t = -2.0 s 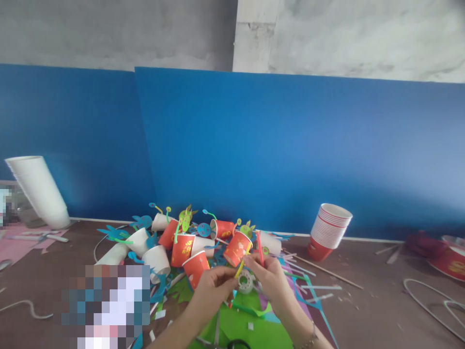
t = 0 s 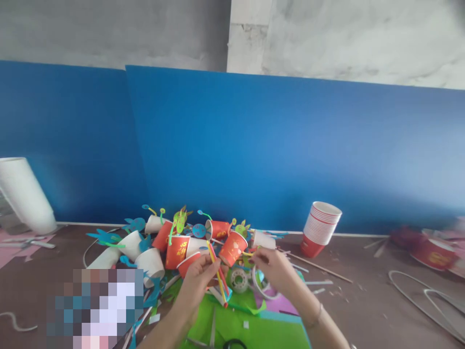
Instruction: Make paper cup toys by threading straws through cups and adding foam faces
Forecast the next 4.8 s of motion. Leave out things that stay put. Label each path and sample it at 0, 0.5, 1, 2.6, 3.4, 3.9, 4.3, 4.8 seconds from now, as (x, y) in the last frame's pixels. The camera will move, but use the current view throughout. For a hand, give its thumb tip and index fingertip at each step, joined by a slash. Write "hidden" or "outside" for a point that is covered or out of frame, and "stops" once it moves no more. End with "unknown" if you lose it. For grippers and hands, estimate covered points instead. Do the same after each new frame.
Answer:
bunch of yellow, red and white straws: (219, 275) (223, 280) (221, 279) (223, 283) (226, 286) (223, 286) (229, 292) (230, 293)
left hand: (223, 260)/(221, 265) (227, 266)/(225, 268) (227, 266)/(225, 265) (232, 271)/(229, 271) (234, 272)/(235, 279) (234, 271)/(232, 282) (237, 276)/(240, 283) (239, 278)/(242, 285)
right hand: (256, 260)/(255, 270) (285, 262)/(278, 266) (292, 263)/(290, 268) (247, 298)/(258, 308) (235, 299)/(240, 307) (229, 291)/(236, 304) (231, 266)/(236, 278) (232, 266)/(236, 278)

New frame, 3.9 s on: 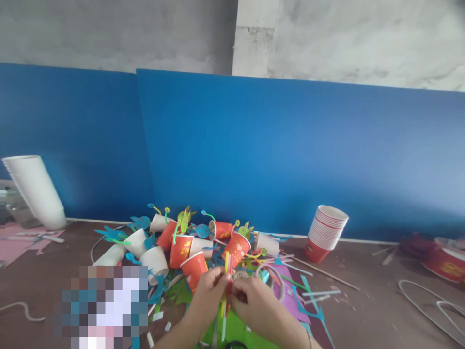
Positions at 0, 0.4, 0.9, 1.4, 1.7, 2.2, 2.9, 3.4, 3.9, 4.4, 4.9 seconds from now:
bunch of yellow, red and white straws: (226, 287) (232, 293) (233, 293) (232, 299) (230, 301) (238, 288) (235, 287) (236, 283) (239, 284) (227, 296) (223, 299)
left hand: (238, 272)/(235, 283) (241, 277)/(243, 285) (242, 279)/(245, 287) (243, 280)/(247, 291) (245, 282)/(245, 295) (248, 288)/(246, 307) (243, 277)/(244, 292) (239, 274)/(244, 297) (242, 281)/(244, 295) (241, 275)/(247, 288) (238, 273)/(237, 289)
right hand: (232, 292)/(239, 306) (235, 266)/(239, 279) (236, 267)/(239, 279) (235, 270)/(238, 282) (231, 269)/(237, 285) (244, 254)/(255, 273) (242, 254)/(246, 273) (250, 248)/(256, 267) (251, 249)/(255, 267) (234, 262)/(237, 282) (235, 271)/(227, 263)

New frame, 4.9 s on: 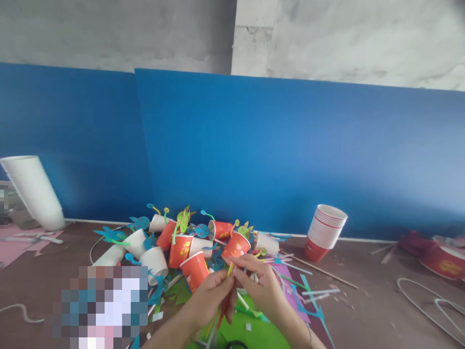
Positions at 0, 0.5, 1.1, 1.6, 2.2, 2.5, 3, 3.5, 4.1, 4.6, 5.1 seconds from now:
bunch of yellow, red and white straws: (223, 299) (222, 292) (224, 290) (215, 273) (213, 271) (213, 273) (212, 275) (215, 271) (216, 273) (217, 278) (213, 273)
small clear tape roll: hidden hidden hidden (241, 280) (232, 272) (232, 272) (232, 271) (233, 276) (234, 279) stops
left hand: (238, 272)/(237, 289) (238, 270)/(234, 291) (241, 276)/(237, 293) (229, 262)/(228, 275) (233, 270)/(232, 257) (234, 273)/(233, 261) (227, 267)/(225, 259) (236, 281)/(230, 276) (235, 282)/(234, 270) (242, 288)/(237, 283) (232, 282)/(230, 275)
right hand: (235, 271)/(226, 262) (235, 268)/(224, 262) (235, 264)/(233, 279) (255, 291)/(243, 288) (236, 284)/(231, 281) (234, 282)/(230, 285) (240, 280)/(234, 282) (238, 277)/(240, 289) (237, 285)/(240, 292) (239, 287)/(241, 293) (244, 292)/(238, 292)

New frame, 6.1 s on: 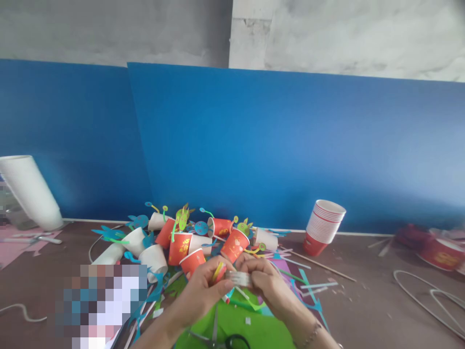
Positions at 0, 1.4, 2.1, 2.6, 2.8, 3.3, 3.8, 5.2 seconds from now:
bunch of yellow, red and white straws: hidden (214, 271) (210, 263) (214, 268) (202, 257) (212, 267) (216, 272) (208, 288)
small clear tape roll: (239, 278) (235, 276) (234, 262) (236, 269) (241, 268) (237, 268) (235, 273) hidden
right hand: (250, 285)/(247, 290) (244, 285)/(239, 289) (230, 273)/(230, 273) (229, 280)/(238, 283) (230, 277)/(244, 281) (228, 281)/(237, 283) (226, 281)/(239, 287) (240, 267)/(236, 277)

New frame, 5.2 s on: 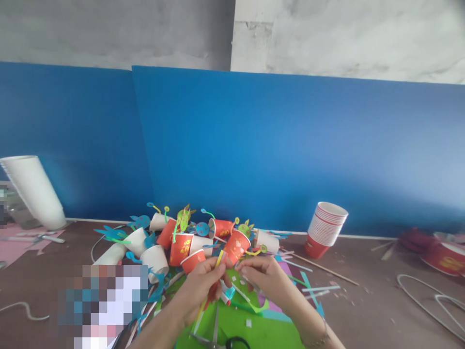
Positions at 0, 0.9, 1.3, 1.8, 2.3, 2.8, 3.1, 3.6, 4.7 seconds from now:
bunch of yellow, red and white straws: (209, 289) (220, 282) (218, 298) (217, 301) (218, 301) (218, 290) (221, 289) (220, 292) (219, 303)
left hand: (229, 261)/(230, 268) (232, 261)/(231, 289) (239, 272)/(237, 282) (237, 267)/(239, 279) (238, 268)/(240, 283) (235, 264)/(234, 282) (238, 270)/(236, 286) (240, 270)/(238, 287) (240, 273)/(241, 283)

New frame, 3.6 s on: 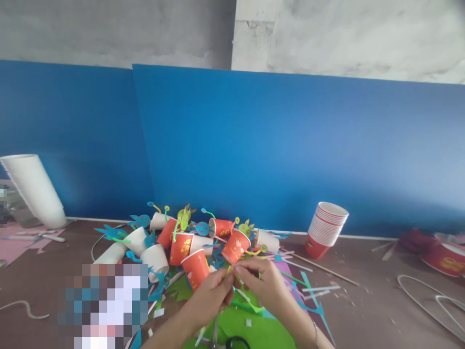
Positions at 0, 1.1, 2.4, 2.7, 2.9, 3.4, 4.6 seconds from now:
bunch of yellow, red and white straws: (220, 292) (219, 303) (227, 274) (226, 272) (224, 268) (226, 269) hidden
right hand: (237, 267)/(237, 287) (237, 268)/(234, 284) (234, 273)/(235, 290) (234, 281)/(228, 281) (234, 276)/(233, 267) (234, 274)/(229, 271) (244, 262)/(234, 258)

